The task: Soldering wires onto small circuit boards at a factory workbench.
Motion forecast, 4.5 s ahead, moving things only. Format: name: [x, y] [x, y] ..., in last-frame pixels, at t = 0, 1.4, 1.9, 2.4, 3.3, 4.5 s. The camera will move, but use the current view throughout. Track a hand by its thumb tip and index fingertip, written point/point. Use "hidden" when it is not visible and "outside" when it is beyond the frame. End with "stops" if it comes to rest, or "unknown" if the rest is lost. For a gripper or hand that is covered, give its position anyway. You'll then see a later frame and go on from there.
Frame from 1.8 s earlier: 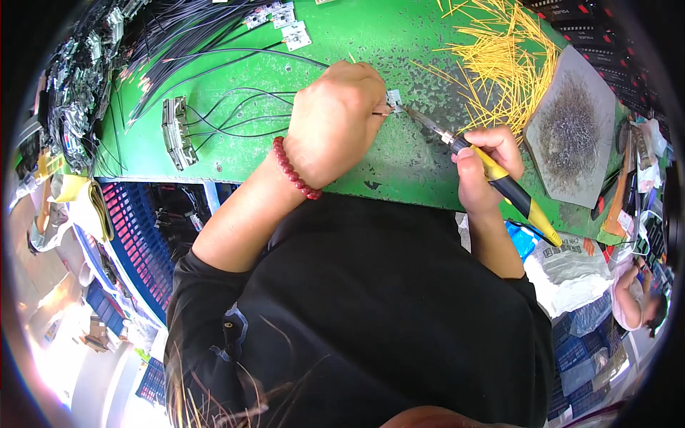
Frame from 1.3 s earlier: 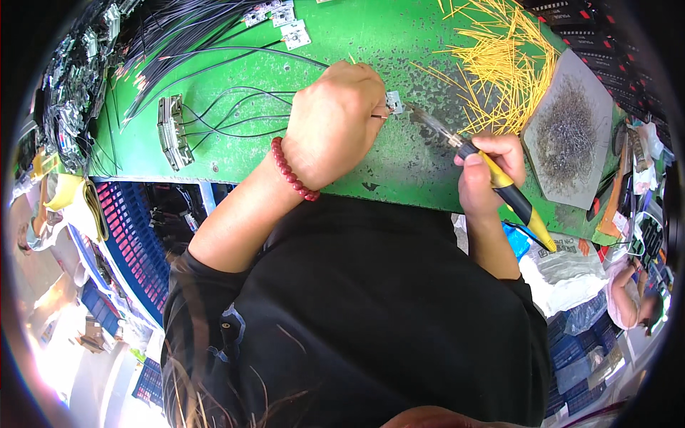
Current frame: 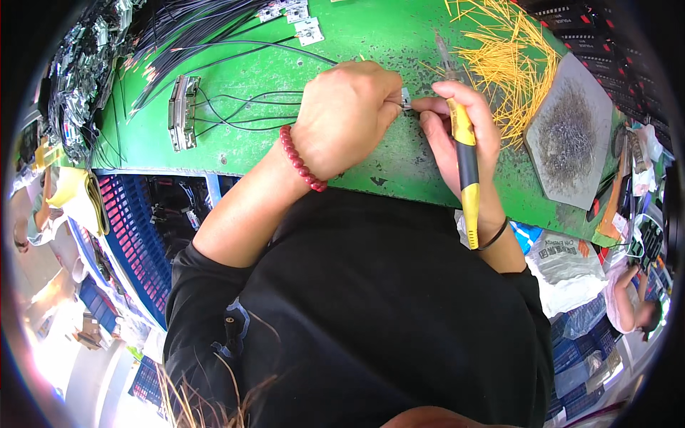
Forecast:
yellow and black soldering iron: [463, 139] [462, 145] [459, 149] [461, 149] [454, 143] [504, 166]
right hand: [423, 114]/[433, 88] [425, 112]/[433, 90] [421, 118]/[429, 95] [426, 113]/[430, 95] [421, 106]/[426, 86] [471, 142]/[481, 133]

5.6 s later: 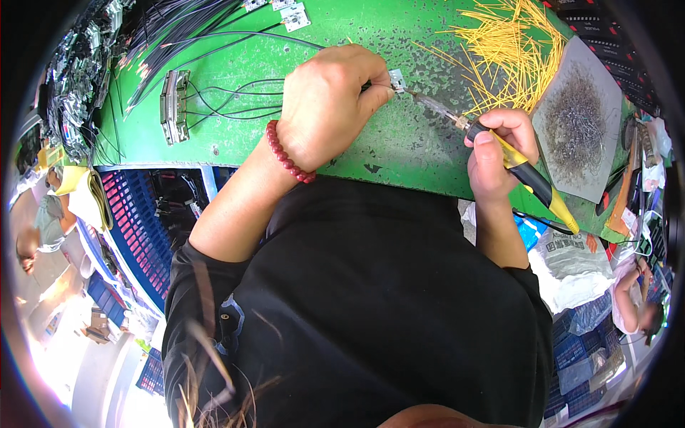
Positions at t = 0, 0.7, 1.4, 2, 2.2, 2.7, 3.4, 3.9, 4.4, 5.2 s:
yellow and black soldering iron: hidden [474, 136] [462, 126] [467, 131] [470, 126] [465, 119] [449, 126] [461, 133] stops

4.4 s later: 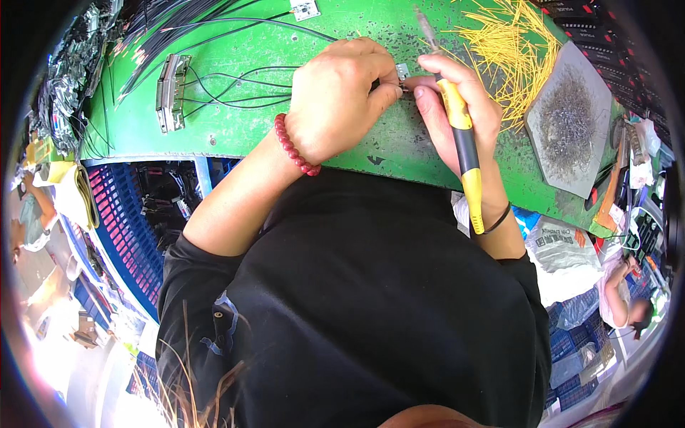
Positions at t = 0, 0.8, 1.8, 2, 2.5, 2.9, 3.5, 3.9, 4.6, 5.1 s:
yellow and black soldering iron: [460, 123] [463, 126] [453, 119] [504, 132] [569, 197] [578, 198] [575, 192] [518, 167] [502, 150] [507, 156]
right hand: [417, 88]/[424, 62] [420, 91]/[423, 69] [417, 91]/[422, 64] [466, 96]/[474, 68] [567, 174]/[566, 156] [572, 167]/[577, 166] [571, 163]/[576, 164] [491, 139]/[502, 130] [465, 127]/[478, 117] [473, 133]/[487, 122]

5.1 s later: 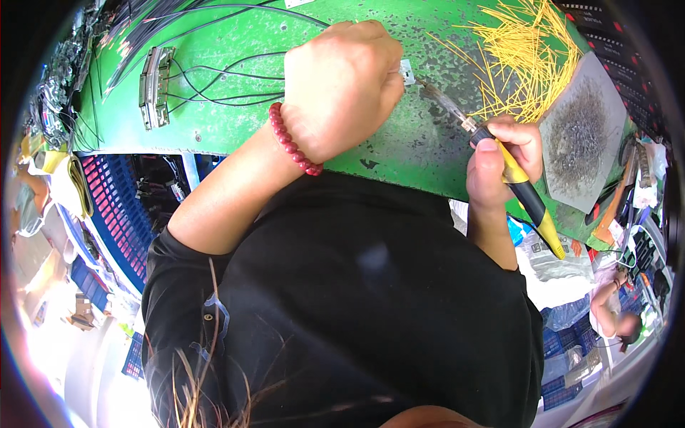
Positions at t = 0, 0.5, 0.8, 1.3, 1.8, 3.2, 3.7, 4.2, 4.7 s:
yellow and black soldering iron: [513, 172] [505, 164] [510, 167] [511, 168] [509, 161] [507, 155] [517, 146] [525, 167] [643, 319]
left hand: [388, 70]/[384, 70] [392, 70]/[383, 70] [392, 70]/[383, 70] [384, 67]/[379, 66] [385, 68]/[378, 66] [380, 68]/[368, 69] unknown
right hand: [479, 143]/[495, 132] [464, 129]/[482, 122] [475, 135]/[492, 127] [476, 135]/[491, 127] [470, 127]/[485, 119] [483, 124]/[496, 125] [493, 115]/[517, 109] [522, 125]/[520, 110] unknown

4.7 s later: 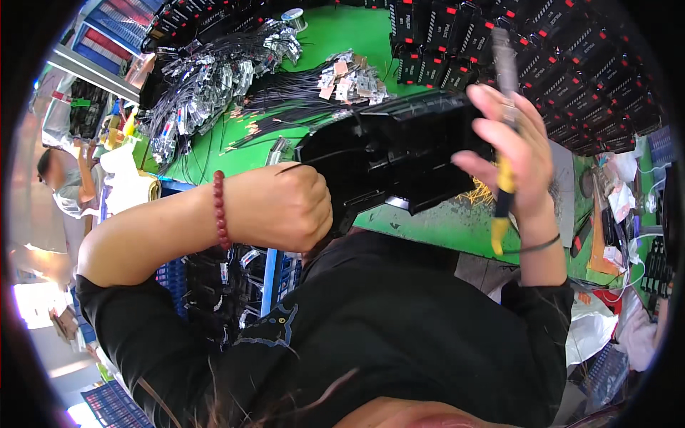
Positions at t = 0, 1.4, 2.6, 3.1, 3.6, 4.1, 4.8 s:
yellow and black soldering iron: [505, 160] [446, 126] [452, 189] [450, 185] [444, 188] [451, 187] [445, 180]
black toy police car shell: [391, 155] [376, 125] [372, 139] stops
left hand: [302, 214]/[314, 197] [399, 167]/[398, 162] [406, 176]/[402, 173] [405, 175]/[403, 173] [405, 176]/[401, 174] [401, 174]/[400, 168] [403, 178]/[402, 175]
right hand: [465, 155]/[484, 124] [432, 102]/[427, 90] [426, 177]/[436, 162] [421, 178]/[433, 158] [416, 181]/[423, 164] [425, 174]/[434, 156] [423, 171]/[425, 154]

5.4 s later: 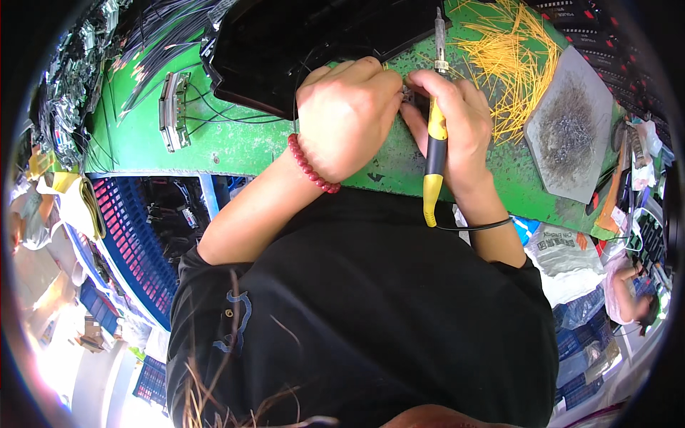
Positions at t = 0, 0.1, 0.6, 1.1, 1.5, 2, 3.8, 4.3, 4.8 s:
yellow and black soldering iron: [438, 120] [439, 120] [535, 149] [581, 207] [577, 200] [576, 200] [504, 163] [502, 163] [496, 158]
left hand: [392, 92]/[392, 89] [391, 90]/[390, 88] [391, 87]/[388, 88] [380, 88]/[377, 89] [383, 87]/[382, 89] [386, 89]/[383, 89] [392, 89]/[384, 92] [390, 86]/[387, 87] [391, 87]/[389, 88]
right hand: [409, 107]/[411, 77] [409, 106]/[413, 76] [509, 112]/[516, 74] [577, 181]/[583, 177] [568, 166]/[574, 167] [566, 173]/[575, 169] [467, 139]/[484, 128] [465, 136]/[482, 127] [458, 131]/[472, 123]

